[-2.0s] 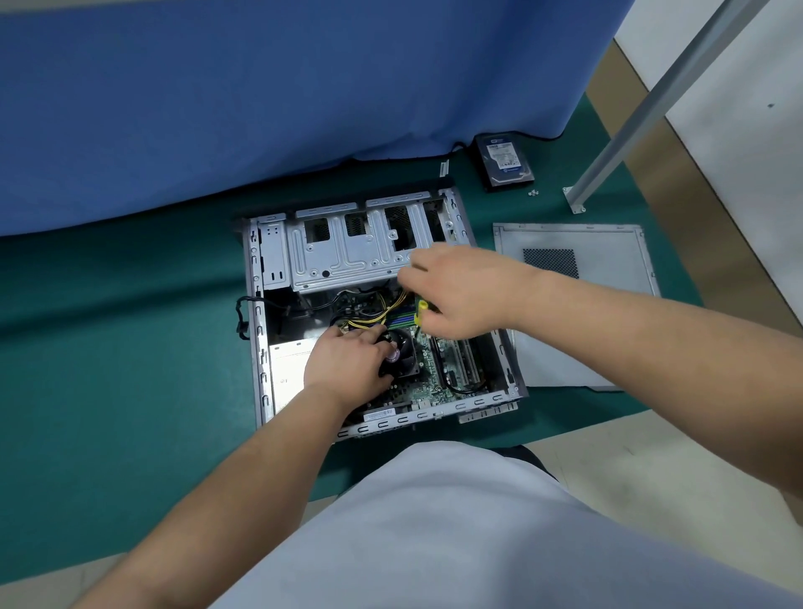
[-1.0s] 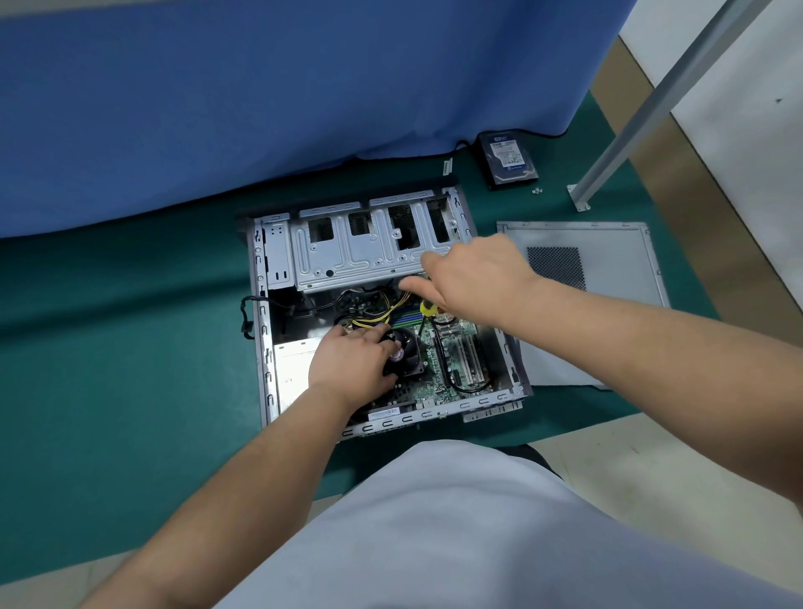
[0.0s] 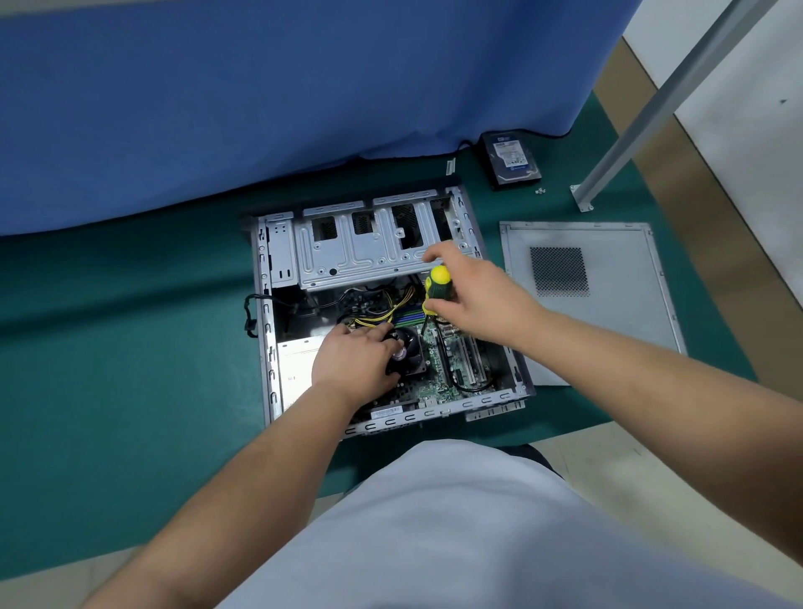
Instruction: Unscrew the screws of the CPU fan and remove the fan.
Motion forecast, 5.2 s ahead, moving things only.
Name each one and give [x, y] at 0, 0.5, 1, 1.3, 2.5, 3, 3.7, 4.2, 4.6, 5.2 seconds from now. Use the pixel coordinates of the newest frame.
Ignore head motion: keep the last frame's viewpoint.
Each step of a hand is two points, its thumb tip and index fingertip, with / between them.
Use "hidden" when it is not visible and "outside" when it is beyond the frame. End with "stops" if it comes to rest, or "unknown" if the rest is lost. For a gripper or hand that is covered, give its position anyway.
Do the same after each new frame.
green and yellow screwdriver: [434, 298] [464, 302] [463, 313] [462, 315] [453, 343] [433, 346] [435, 346] [437, 346] [440, 346] [432, 353]
left hand: [401, 372]/[400, 340] [401, 371]/[401, 338] [401, 371]/[401, 336] [400, 372]/[401, 338] [401, 373]/[402, 339] [401, 371]/[401, 338] [401, 371]/[401, 337] [402, 370]/[402, 336] [356, 343]/[354, 327] [334, 373]/[320, 338]
right hand: [427, 302]/[428, 262] [464, 294]/[476, 249] [463, 302]/[475, 260] [463, 307]/[472, 272] [473, 344]/[441, 355] [440, 348]/[422, 327] [410, 326]/[427, 299] [412, 319]/[443, 300] [416, 321]/[434, 295] [429, 348]/[424, 328]

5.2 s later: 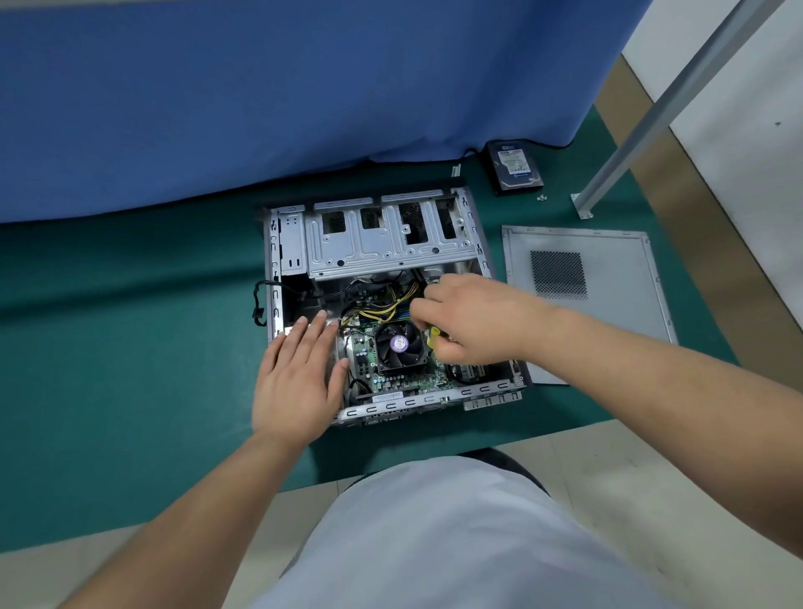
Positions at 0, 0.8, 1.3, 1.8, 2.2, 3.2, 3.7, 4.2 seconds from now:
green and yellow screwdriver: [434, 338] [426, 330] [436, 318] [446, 314] [442, 316] stops
left hand: [338, 357]/[326, 324] [332, 356]/[325, 326] [331, 343]/[327, 311] stops
right hand: [431, 332]/[427, 315] [420, 313]/[431, 298] [429, 298]/[436, 272] [429, 282]/[459, 265] [428, 285]/[455, 265] [428, 315]/[425, 287] [429, 292]/[445, 280] [433, 311]/[429, 291]

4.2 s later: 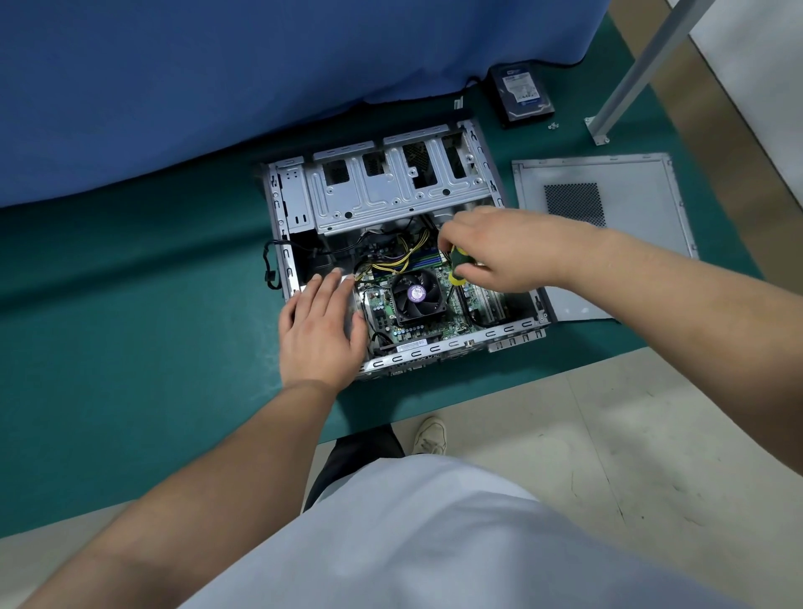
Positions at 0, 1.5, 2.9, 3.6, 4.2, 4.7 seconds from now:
green and yellow screwdriver: [457, 275] [466, 251] [408, 269] [405, 258] [397, 256] [372, 264]
left hand: [353, 311]/[344, 281] [368, 308]/[364, 304] [375, 306]/[373, 305] [341, 249]/[359, 250] [304, 269]/[339, 258] [306, 280]/[323, 264]
right hand: [453, 268]/[446, 248] [460, 238]/[469, 219] [415, 256]/[419, 235] [413, 247]/[417, 226] [408, 249]/[408, 228] [399, 267]/[364, 265]

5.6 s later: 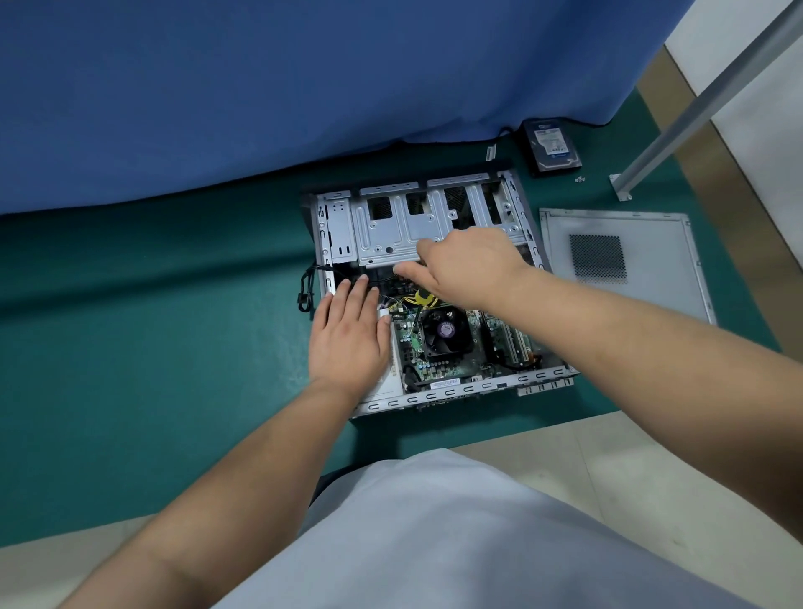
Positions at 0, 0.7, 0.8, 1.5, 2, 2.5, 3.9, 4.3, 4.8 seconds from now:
green and yellow screwdriver: [424, 296] [416, 300] [418, 281] [413, 300] [416, 297] [418, 292] [372, 259] [380, 258] [414, 247]
left hand: [382, 314]/[368, 289] [382, 314]/[367, 291] [382, 314]/[367, 291] [381, 313]/[367, 292] [381, 314]/[367, 293] [380, 314]/[367, 292] [380, 312]/[366, 281] [386, 311]/[377, 290] [421, 314]/[405, 317]
right hand: [400, 267]/[435, 256] [412, 299]/[410, 274] [401, 285]/[415, 255] [411, 296]/[406, 273] [407, 300]/[396, 267] [397, 292]/[414, 261] [389, 301]/[370, 270] [389, 279]/[374, 270] [408, 271]/[412, 252]

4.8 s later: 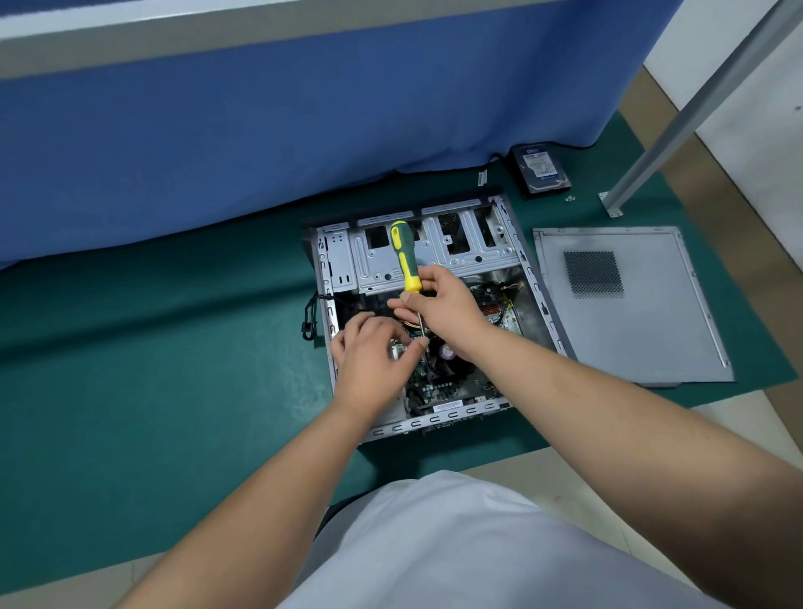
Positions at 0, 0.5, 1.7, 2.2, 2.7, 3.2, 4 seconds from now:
green and yellow screwdriver: [410, 274] [442, 286] [449, 325] [434, 335] [429, 362] stops
left hand: [420, 338]/[406, 341] [414, 346]/[409, 344] [375, 346]/[380, 328] stops
right hand: [406, 297]/[409, 279] [427, 269]/[452, 252] [437, 328]/[445, 304] [409, 348]/[427, 327] [420, 365]/[426, 342] [431, 370]/[418, 347] [394, 332]/[437, 329]

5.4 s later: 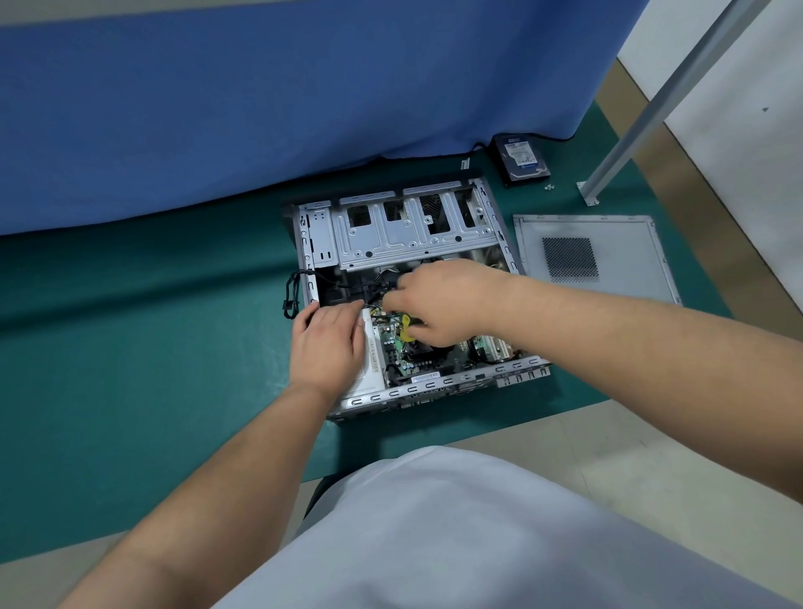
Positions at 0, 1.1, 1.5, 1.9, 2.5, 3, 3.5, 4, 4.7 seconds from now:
green and yellow screwdriver: [408, 329] [411, 336] [436, 299] [439, 279] [466, 268] [533, 243] [515, 266] stops
left hand: [355, 321]/[358, 306] [357, 319]/[361, 302] [377, 321]/[379, 299] [418, 272]/[430, 278] [464, 225]/[467, 230] [447, 241]/[437, 216] [445, 242]/[435, 217] [436, 259]/[438, 244] [434, 357]/[419, 308]
right hand: [400, 327]/[390, 306] [424, 325]/[399, 314] [446, 300]/[442, 284] [456, 306]/[461, 288] [464, 255]/[478, 270] [528, 242]/[543, 252] [523, 271]/[522, 271] [524, 233]/[524, 227] [459, 360]/[440, 308]

